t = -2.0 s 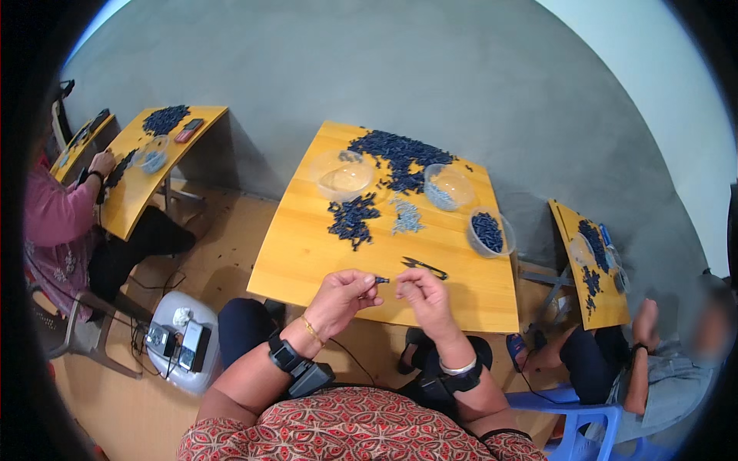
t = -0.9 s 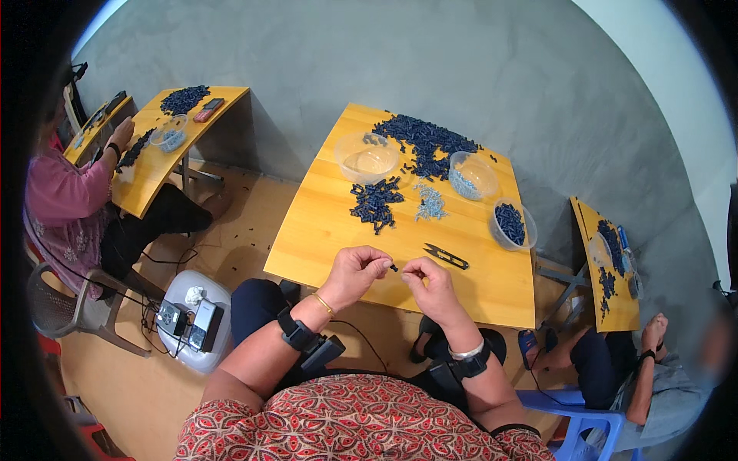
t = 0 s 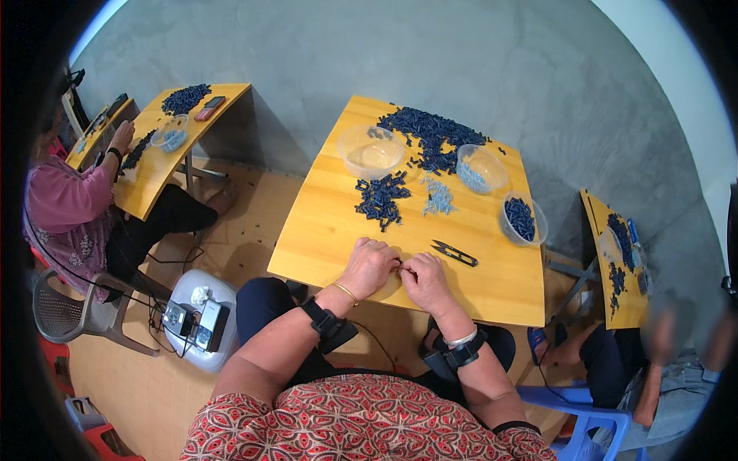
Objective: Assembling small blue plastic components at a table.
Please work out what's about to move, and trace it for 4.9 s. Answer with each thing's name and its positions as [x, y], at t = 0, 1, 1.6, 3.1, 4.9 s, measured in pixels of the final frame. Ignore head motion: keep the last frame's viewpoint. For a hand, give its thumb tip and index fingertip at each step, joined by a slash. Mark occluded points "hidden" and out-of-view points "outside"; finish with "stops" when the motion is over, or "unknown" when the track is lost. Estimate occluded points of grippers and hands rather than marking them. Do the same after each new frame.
right hand: [403, 274]/[405, 273] [405, 244]/[402, 238] [399, 248]/[400, 252] [420, 261]/[414, 260] [432, 200]/[437, 198]

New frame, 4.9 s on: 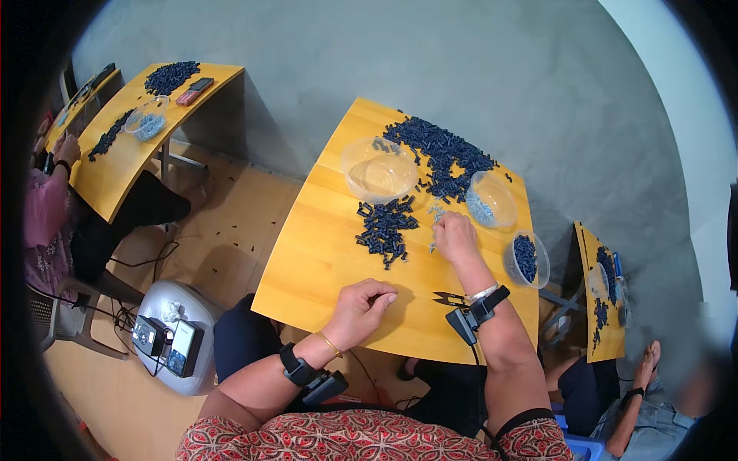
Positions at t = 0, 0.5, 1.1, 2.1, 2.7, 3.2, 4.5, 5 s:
dark blue plastic sleeve: hidden hidden [405, 262] [383, 280] [384, 286] [386, 282] [388, 292] [384, 296]
left hand: [390, 299]/[392, 296] [391, 301]/[392, 297] [387, 292]/[389, 287] [376, 282]/[385, 279] [374, 278]/[385, 284] [381, 286]/[390, 279] [386, 298]/[384, 291] [383, 300]/[386, 294]
right hand: [435, 230]/[440, 228] [416, 223]/[417, 219] [410, 269]/[411, 264] [413, 271]/[414, 269] [399, 290]/[400, 284] [394, 287]/[394, 284] [396, 294]/[396, 292] [400, 298]/[394, 296]

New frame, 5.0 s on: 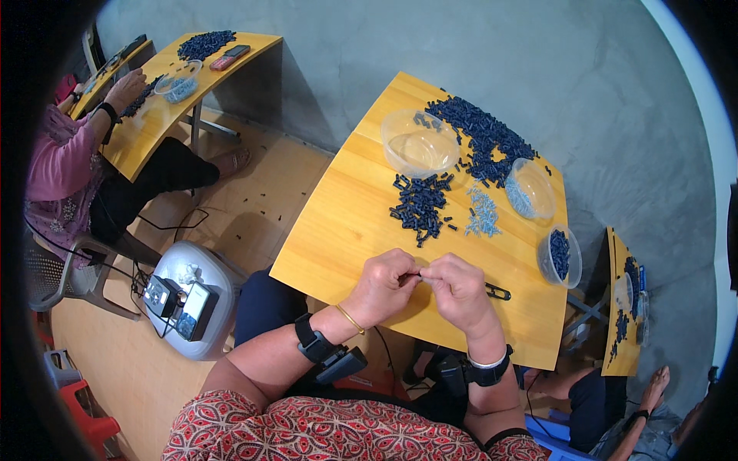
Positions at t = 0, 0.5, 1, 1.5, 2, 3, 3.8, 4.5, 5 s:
dark blue plastic sleeve: [415, 274] [422, 276] [429, 271] [430, 270] [426, 274] [423, 261] [420, 260] stops
left hand: [413, 279]/[417, 272] [419, 281]/[420, 276] [421, 277]/[431, 272] [422, 275]/[430, 269] [420, 275]/[426, 273] [414, 262]/[419, 261] [415, 261]/[419, 261] [411, 261]/[418, 261] [409, 262]/[417, 261]
right hand: [432, 277]/[426, 275] [430, 279]/[427, 273] [435, 275]/[437, 272] [436, 272]/[437, 273] [432, 275]/[437, 275] [440, 268]/[437, 262] [468, 246]/[469, 240] [441, 268]/[443, 264] [435, 273]/[435, 268]

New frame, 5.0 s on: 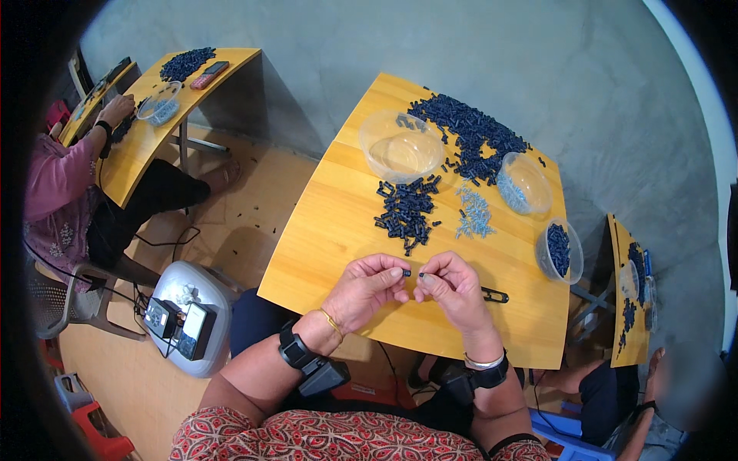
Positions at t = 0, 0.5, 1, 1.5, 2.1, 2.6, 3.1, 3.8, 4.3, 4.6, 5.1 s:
right hand: [424, 281]/[424, 275] [420, 282]/[421, 274] [421, 281]/[425, 278] [419, 286]/[427, 285] [425, 294]/[423, 293] [411, 291]/[415, 288] [409, 293]/[415, 291] [410, 290]/[419, 286] unknown

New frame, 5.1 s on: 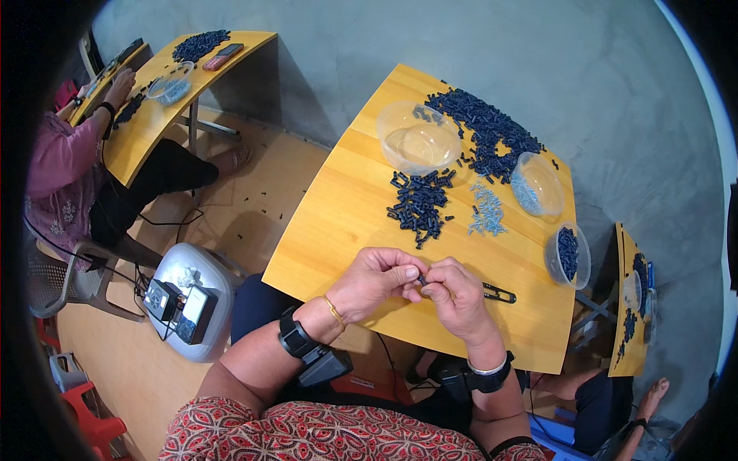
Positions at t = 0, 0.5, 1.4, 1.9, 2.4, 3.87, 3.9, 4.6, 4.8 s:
dark blue plastic sleeve: [421, 280] [422, 276] [416, 286] hidden hidden [422, 261] stops
left hand: [413, 270]/[421, 272] [414, 273]/[421, 267] [410, 290]/[414, 286] [412, 289]/[414, 287] [409, 288]/[409, 291] [408, 259]/[418, 255] [408, 259]/[418, 254] [411, 264]/[420, 263] [408, 265]/[416, 262]
right hand: [423, 288]/[429, 283] [427, 285]/[431, 278] [423, 293]/[427, 295] [434, 256]/[430, 246] [421, 270]/[421, 272] [426, 271]/[429, 262] [426, 271]/[429, 262] [433, 269]/[434, 262] [436, 266]/[436, 261]

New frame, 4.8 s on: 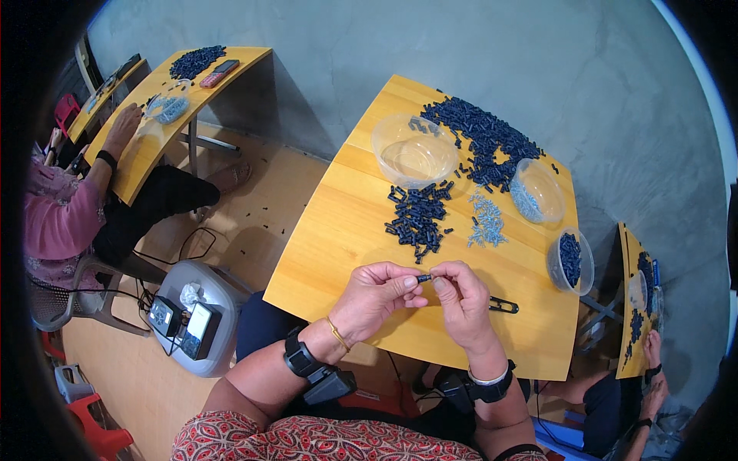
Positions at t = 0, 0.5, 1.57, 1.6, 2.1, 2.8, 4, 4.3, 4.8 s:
left hand: [407, 280]/[415, 277] [408, 279]/[415, 281] [416, 276]/[426, 279] [418, 276]/[428, 279] [411, 274]/[419, 276] [410, 280]/[418, 283] [411, 271]/[414, 257] [414, 269]/[420, 258] [415, 277]/[427, 267]
right hand: [435, 281]/[435, 275] [433, 284]/[434, 280] [440, 285]/[442, 279] [441, 285]/[443, 279] [577, 278]/[580, 273] [474, 218]/[476, 215] [431, 244]/[433, 235] [433, 246]/[434, 236] [455, 262]/[449, 256]

